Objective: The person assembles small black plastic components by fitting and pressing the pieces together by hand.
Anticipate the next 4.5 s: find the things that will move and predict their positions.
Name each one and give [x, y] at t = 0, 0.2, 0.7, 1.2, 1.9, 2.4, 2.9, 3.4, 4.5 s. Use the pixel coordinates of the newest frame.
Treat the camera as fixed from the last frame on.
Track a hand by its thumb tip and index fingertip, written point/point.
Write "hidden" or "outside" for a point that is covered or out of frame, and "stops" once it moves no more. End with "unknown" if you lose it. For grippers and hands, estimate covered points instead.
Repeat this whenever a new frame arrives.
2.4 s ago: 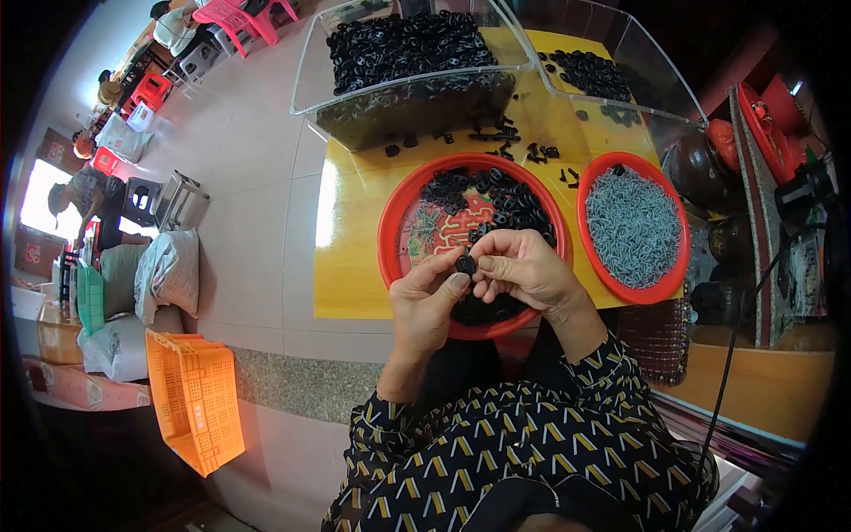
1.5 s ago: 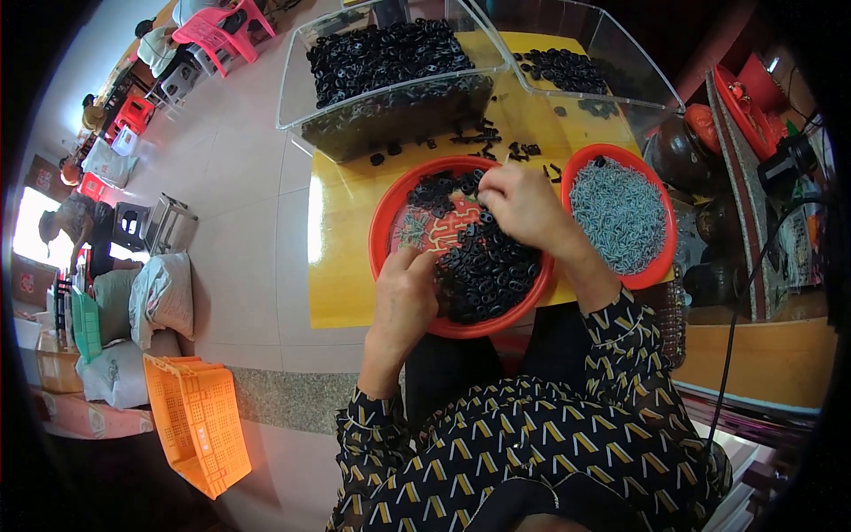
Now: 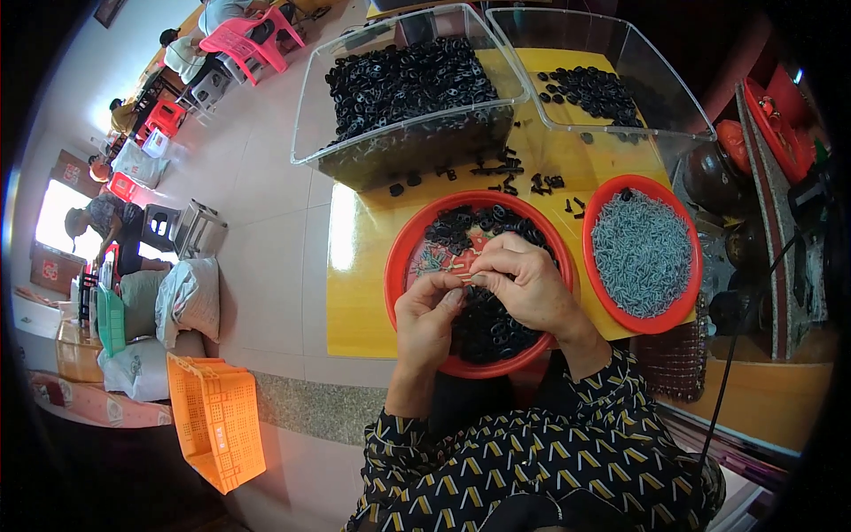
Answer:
small black plastic prong: hidden hidden [467, 287] [465, 291] [474, 294] [474, 279] [482, 267] [488, 258] [480, 275]
small metal pin: [463, 283] [457, 287] [455, 292] [459, 291] [470, 291] [469, 276] [477, 264] [483, 254] hidden
left hand: [462, 292]/[462, 282] [454, 292]/[453, 283] [447, 295]/[447, 287] [451, 294]/[450, 287] [465, 297]/[466, 305] [467, 285]/[471, 286] [435, 253]/[437, 244] [442, 239]/[443, 222] [463, 298]/[459, 275]
right hand: [479, 278]/[476, 272] [482, 272]/[480, 265] [474, 288]/[469, 286] [473, 292]/[471, 286] [481, 296]/[477, 295] [479, 280]/[478, 280] [486, 268]/[485, 266] [493, 260]/[490, 261] [490, 277]/[488, 276]

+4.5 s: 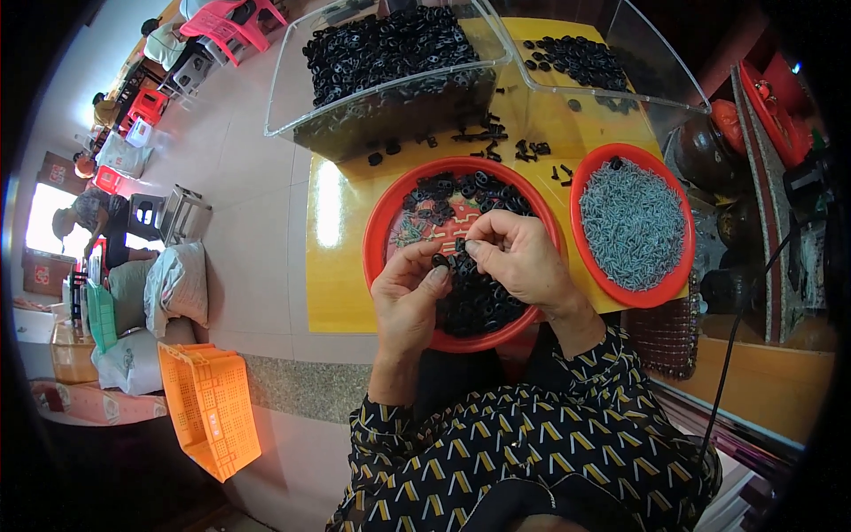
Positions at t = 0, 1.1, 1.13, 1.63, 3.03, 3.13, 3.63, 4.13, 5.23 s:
black plastic buckle ring: [440, 262] [458, 263] [458, 263] [450, 266] stops
left hand: [444, 270]/[439, 245] [456, 266]/[463, 259] [457, 267]/[464, 259] [451, 273]/[444, 254] stops
right hand: [472, 247]/[470, 246] [471, 253]/[470, 251] [471, 252]/[470, 250] [473, 248]/[474, 247] [478, 242]/[478, 243] [476, 245]/[476, 246] [471, 253]/[473, 252] [464, 256]/[465, 257] [463, 257]/[458, 259]

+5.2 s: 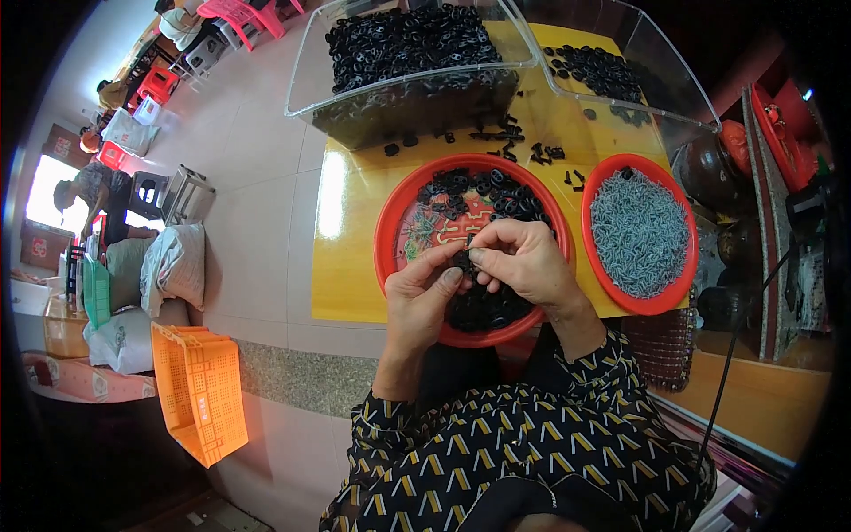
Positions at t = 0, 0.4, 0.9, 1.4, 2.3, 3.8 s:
black plastic buckle ring: [463, 261] [457, 238] hidden hidden hidden hidden
black plastic buckle ring: hidden hidden hidden [489, 228] [458, 271] [468, 284]
left hand: [460, 272]/[460, 244] [456, 247]/[457, 226] [485, 191]/[494, 178] [482, 234]/[488, 223] [459, 281]/[455, 251] [466, 298]/[464, 267]
right hand: [476, 251]/[471, 253] [518, 211]/[514, 212] [534, 202]/[532, 201] [510, 218]/[505, 217] [483, 262]/[481, 260] [482, 280]/[475, 268]

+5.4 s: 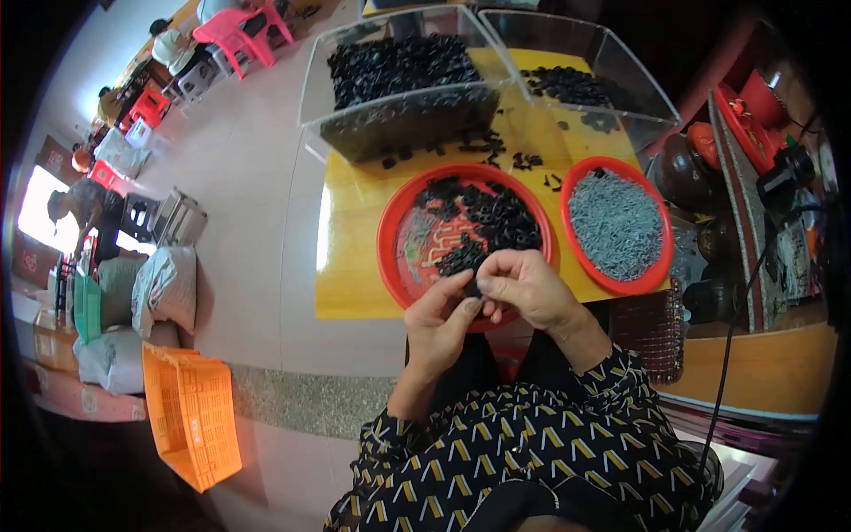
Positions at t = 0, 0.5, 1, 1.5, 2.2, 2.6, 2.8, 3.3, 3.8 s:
left hand: [474, 301]/[465, 272] [545, 511]/[585, 508] outside outside/[570, 507] [470, 517]/[486, 486] [358, 460]/[333, 472] [386, 277]/[391, 260] [437, 229]/[439, 228] [431, 235]/[436, 221]
right hand: [483, 280]/[481, 285] [560, 130]/[551, 137] [539, 207]/[545, 209] [504, 218]/[509, 212] [461, 234]/[450, 229] [444, 235]/[438, 231] [471, 222]/[469, 218] [507, 220]/[514, 214] [489, 219]/[489, 212]

